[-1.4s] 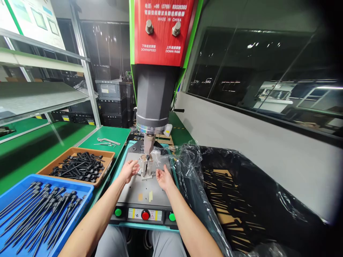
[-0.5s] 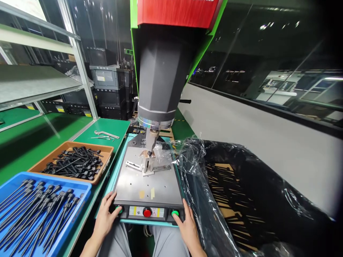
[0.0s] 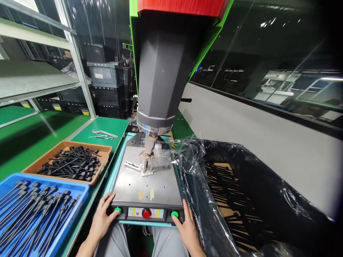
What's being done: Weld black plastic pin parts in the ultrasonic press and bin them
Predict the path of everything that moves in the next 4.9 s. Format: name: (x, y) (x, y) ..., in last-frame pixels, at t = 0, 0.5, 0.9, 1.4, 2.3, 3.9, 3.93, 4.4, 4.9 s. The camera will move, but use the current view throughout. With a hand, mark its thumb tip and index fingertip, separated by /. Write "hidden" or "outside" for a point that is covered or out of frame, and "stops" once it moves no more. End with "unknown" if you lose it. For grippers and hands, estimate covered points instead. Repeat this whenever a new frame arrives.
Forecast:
black plastic pin: (147, 163) (147, 163) (147, 163) (147, 163) (150, 154) (144, 198) (143, 199) hidden hidden
clear plastic film: (153, 154) (153, 154) (153, 154) (153, 154) (155, 148) (148, 164) stops
left hand: (117, 208)/(115, 194) (116, 208)/(115, 194) (116, 203)/(114, 192) (138, 160)/(140, 162) (144, 147)/(142, 148) (143, 212)/(147, 214) (142, 215)/(146, 218) (30, 238)/(32, 237) unknown
right hand: (176, 213)/(184, 200) (176, 213)/(184, 199) (176, 213)/(184, 199) (182, 204)/(181, 198) (149, 154)/(149, 152) (152, 190)/(150, 184) (150, 192)/(149, 185) (136, 215)/(136, 198) (151, 200)/(150, 191)

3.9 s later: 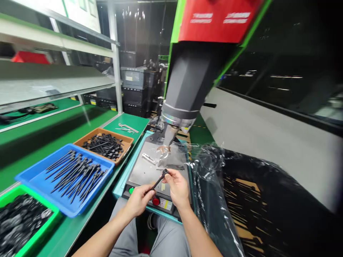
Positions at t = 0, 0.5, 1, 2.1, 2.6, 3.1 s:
left hand: (156, 192)/(158, 196) (80, 184)/(80, 184) unknown
right hand: (165, 174)/(165, 171) (151, 191)/(151, 180) (164, 185)/(163, 180) (175, 159)/(175, 160) (176, 156)/(177, 159) (174, 153)/(176, 155)

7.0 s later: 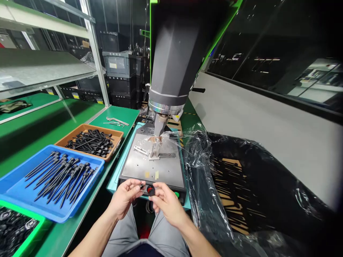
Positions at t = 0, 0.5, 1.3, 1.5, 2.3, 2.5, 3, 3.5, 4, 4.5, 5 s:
black plastic pin: (150, 196) (145, 199) (150, 196) (156, 199) (156, 165) (157, 162) (156, 148) stops
small black plastic cap: (141, 186) (141, 191) (146, 187) (150, 184) hidden hidden hidden hidden hidden hidden hidden
left hand: (141, 187)/(140, 183) (139, 192)/(139, 189) (145, 190)/(146, 188) (149, 185)/(150, 181) (145, 150)/(147, 148) (144, 148)/(144, 146) (146, 142)/(145, 141) (146, 140)/(145, 140) (148, 142)/(146, 144) (143, 144)/(141, 146) (144, 145)/(142, 147)
right hand: (152, 196)/(152, 187) (143, 195)/(145, 191) (145, 192)/(146, 187) (152, 184)/(149, 180) (153, 152)/(153, 146) (154, 149)/(154, 145) (158, 141)/(158, 137) (156, 139)/(156, 137) (159, 142)/(160, 137) (166, 143)/(166, 144) (166, 144)/(167, 146)

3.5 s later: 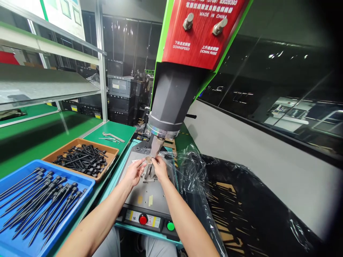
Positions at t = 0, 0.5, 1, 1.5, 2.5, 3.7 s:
left hand: (142, 160)/(141, 160) (144, 162)/(142, 164) (139, 164)/(137, 166) (140, 166)/(137, 167) (119, 190)/(116, 190) (116, 208)/(111, 197)
right hand: (152, 159)/(152, 157) (155, 163)/(156, 158) (162, 164)/(162, 165) (162, 165)/(162, 167) (179, 198)/(178, 198) (172, 226)/(181, 218)

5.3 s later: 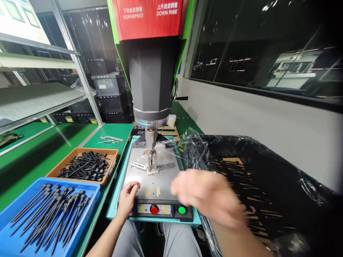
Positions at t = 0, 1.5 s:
black plastic pin: (152, 159) (152, 175)
left hand: (137, 185)/(139, 184) (144, 173)/(140, 164)
right hand: (191, 186)/(181, 188) (157, 178)/(156, 172)

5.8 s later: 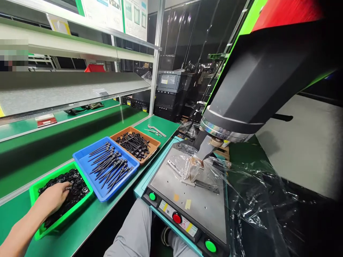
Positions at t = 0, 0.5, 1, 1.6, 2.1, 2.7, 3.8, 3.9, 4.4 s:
black plastic pin: hidden hidden outside (179, 226) (179, 228) (182, 231) (203, 212) (199, 210) (196, 188)
small black plastic cap: hidden (139, 182) (168, 201) (175, 212) (177, 214) (177, 217) hidden hidden hidden
clear plastic film: (197, 165) (197, 165) (197, 165) (197, 165) (197, 165) (197, 165) (197, 165) (197, 165) (190, 163)
left hand: (70, 191)/(73, 189) (142, 187)/(142, 179) (168, 207)/(170, 198) (174, 213)/(175, 207) (177, 214)/(176, 207) (178, 221)/(176, 216) (194, 182)/(194, 175) (194, 180)/(191, 167) (181, 167)/(183, 164)

